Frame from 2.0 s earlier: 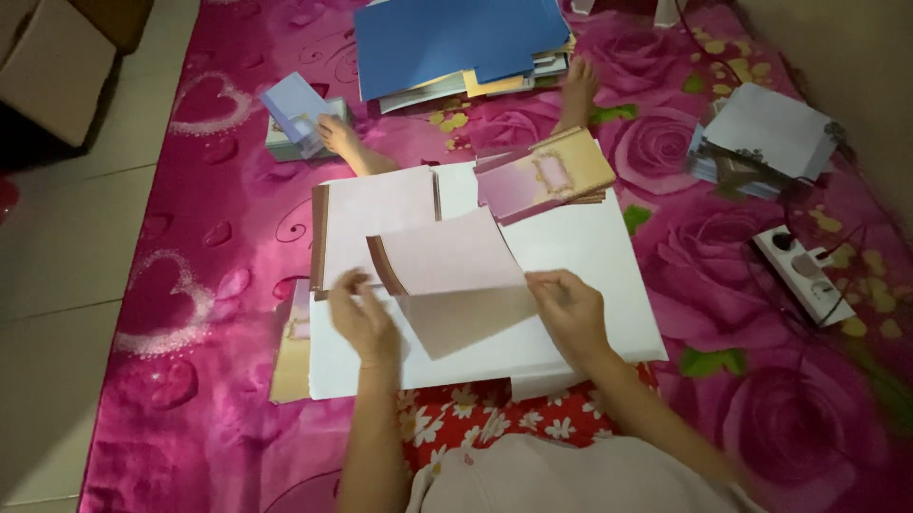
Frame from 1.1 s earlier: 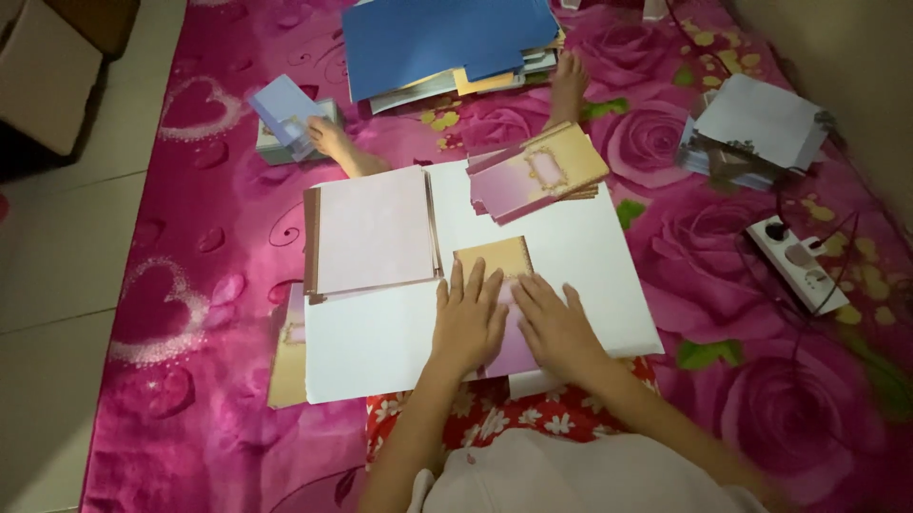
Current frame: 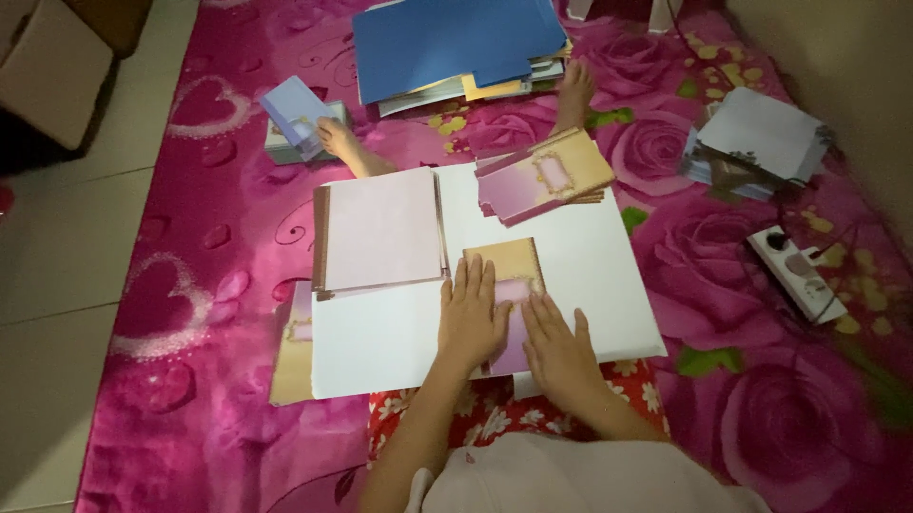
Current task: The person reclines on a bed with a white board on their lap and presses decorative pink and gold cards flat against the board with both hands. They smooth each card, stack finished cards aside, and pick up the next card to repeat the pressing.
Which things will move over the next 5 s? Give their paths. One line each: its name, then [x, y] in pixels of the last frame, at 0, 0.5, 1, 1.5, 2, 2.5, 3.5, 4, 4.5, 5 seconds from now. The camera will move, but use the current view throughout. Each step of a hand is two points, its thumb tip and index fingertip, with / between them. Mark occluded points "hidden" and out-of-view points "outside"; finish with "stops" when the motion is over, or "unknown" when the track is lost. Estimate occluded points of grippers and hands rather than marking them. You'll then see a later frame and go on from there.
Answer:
right hand: [529, 340]/[524, 303] [510, 245]/[519, 221] [501, 258]/[502, 232] [516, 296]/[516, 265] [513, 273]/[515, 245] [515, 294]/[516, 263] [526, 342]/[520, 305] [518, 311]/[519, 277] [514, 277]/[514, 249] [520, 280]/[517, 252]

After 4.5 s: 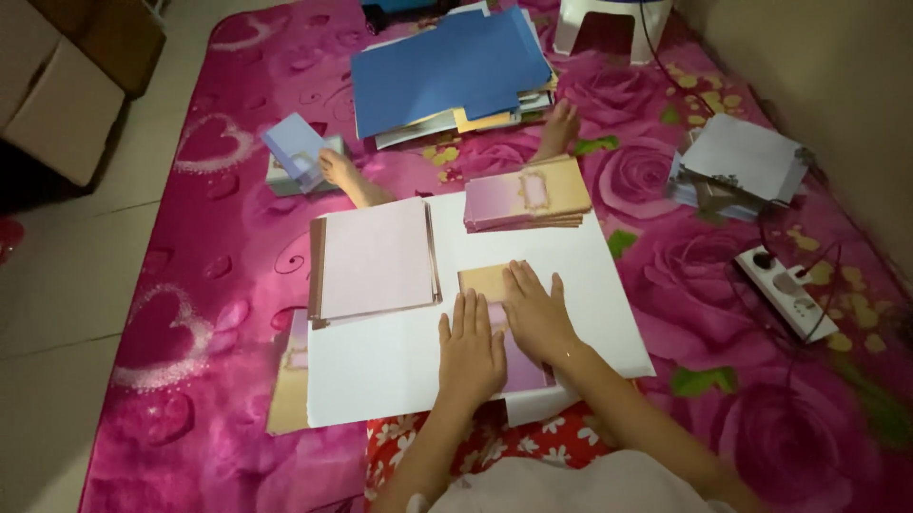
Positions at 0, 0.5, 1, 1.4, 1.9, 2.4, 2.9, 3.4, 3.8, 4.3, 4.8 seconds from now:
left hand: [499, 333]/[481, 300] [502, 333]/[483, 300] [503, 334]/[483, 299] [506, 314]/[481, 283] [511, 359]/[492, 322] [513, 354]/[494, 317] [508, 324]/[486, 290] [503, 314]/[479, 282] [509, 347]/[487, 310] [514, 361]/[496, 323] [514, 350]/[495, 314]
right hand: [506, 300]/[506, 273] [512, 304]/[510, 276] [515, 336]/[513, 306] [515, 324]/[517, 296] stops

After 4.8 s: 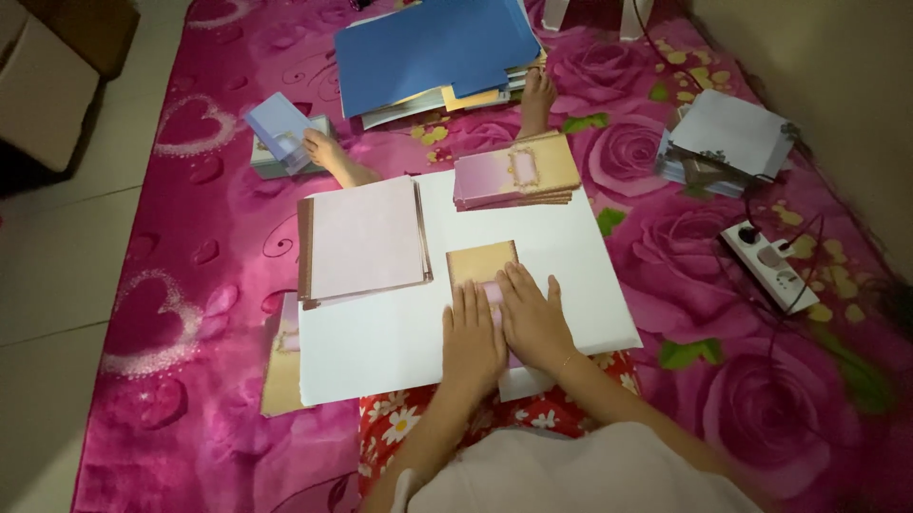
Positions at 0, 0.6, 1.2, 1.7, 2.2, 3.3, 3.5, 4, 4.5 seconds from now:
left hand: [499, 327]/[480, 292] [494, 322]/[472, 287] [498, 329]/[477, 293] [492, 300]/[468, 266] [487, 291]/[465, 258] [496, 317]/[474, 282] [488, 286]/[466, 257] [488, 303]/[469, 271] [488, 330]/[465, 294]

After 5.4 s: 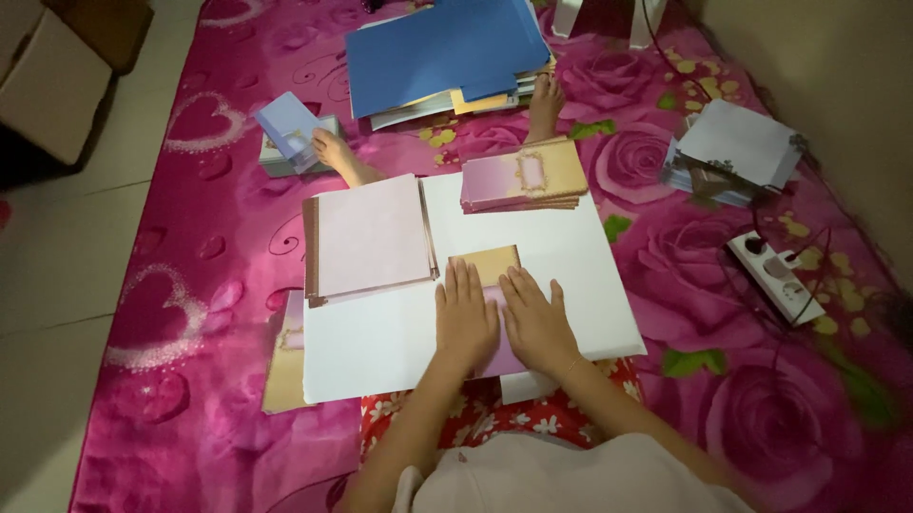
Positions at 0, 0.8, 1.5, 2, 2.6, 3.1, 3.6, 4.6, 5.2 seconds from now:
pink and gold card: [491, 309] [492, 307] [492, 309] [491, 307] [490, 308] [490, 307] [491, 309] [481, 286] [495, 256]
left hand: [493, 302]/[472, 267] [502, 337]/[483, 298] [499, 322]/[481, 287] [501, 321]/[480, 286] [499, 326]/[481, 292] [500, 317]/[478, 284] [499, 309]/[477, 273] [491, 340]/[423, 301] [460, 294]/[434, 263]
right hand: [506, 306]/[502, 279] [507, 306]/[503, 278] [505, 307]/[502, 280] [506, 306]/[501, 279] [505, 308]/[501, 280] [505, 308]/[502, 279] [504, 308]/[500, 280] [502, 309]/[499, 286] [526, 285]/[541, 255]

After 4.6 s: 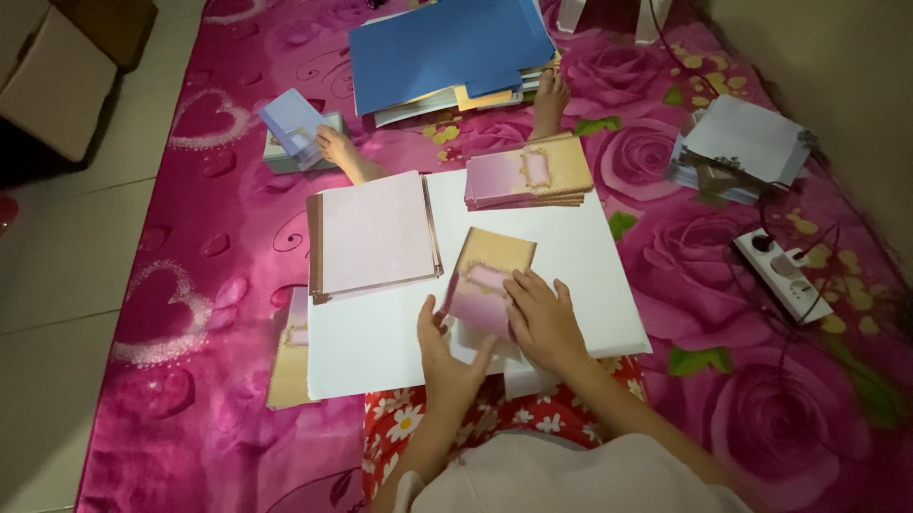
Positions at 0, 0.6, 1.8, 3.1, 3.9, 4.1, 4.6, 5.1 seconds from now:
pink and gold card: [488, 284] [502, 254] [526, 166] hidden hidden hidden hidden hidden
left hand: [498, 338]/[430, 298] [466, 292]/[440, 260] [523, 197]/[470, 165] [469, 176]/[456, 151] [481, 188]/[471, 159] [483, 187]/[476, 158] [490, 185]/[463, 165] [377, 206]/[335, 191]
right hand: [509, 307]/[506, 284] [533, 283]/[548, 253] [558, 180]/[578, 157] [561, 172]/[568, 147] [569, 170]/[569, 119] [556, 199]/[583, 145] [560, 175]/[577, 150] [472, 214]/[473, 197]

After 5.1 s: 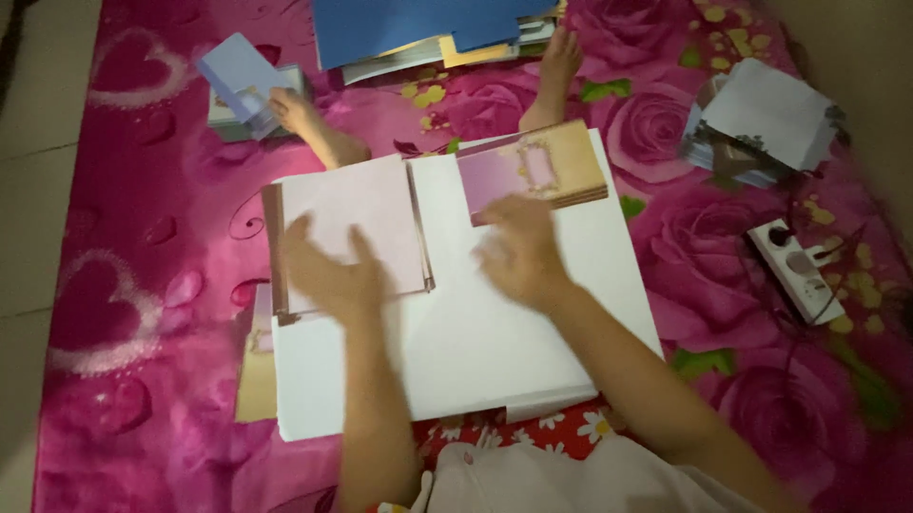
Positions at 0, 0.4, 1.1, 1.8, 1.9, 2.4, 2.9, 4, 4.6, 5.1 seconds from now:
stack of unfolded pale pink cards: [347, 235] [344, 243] [340, 248] [304, 273] [296, 275] [318, 283] [332, 279] [331, 223] [335, 234] [335, 234]
pink and gold card: hidden hidden hidden hidden hidden hidden hidden [334, 219] [427, 315] [475, 307]
left hand: [356, 227]/[304, 213] [307, 271]/[263, 274] [294, 282]/[258, 274] [251, 322]/[228, 308] [251, 340]/[232, 324] [288, 346]/[239, 322] [301, 337]/[260, 301] [281, 246]/[259, 238] [373, 321]/[384, 305] [491, 334]/[467, 291]
right hand: [473, 245]/[475, 226] [407, 309]/[409, 267] [399, 262]/[417, 207] [375, 273]/[395, 219] [375, 271]/[399, 218] [402, 281]/[390, 247] [397, 295]/[387, 257] [378, 243]/[407, 207] [450, 329]/[450, 303] [507, 336]/[493, 299]

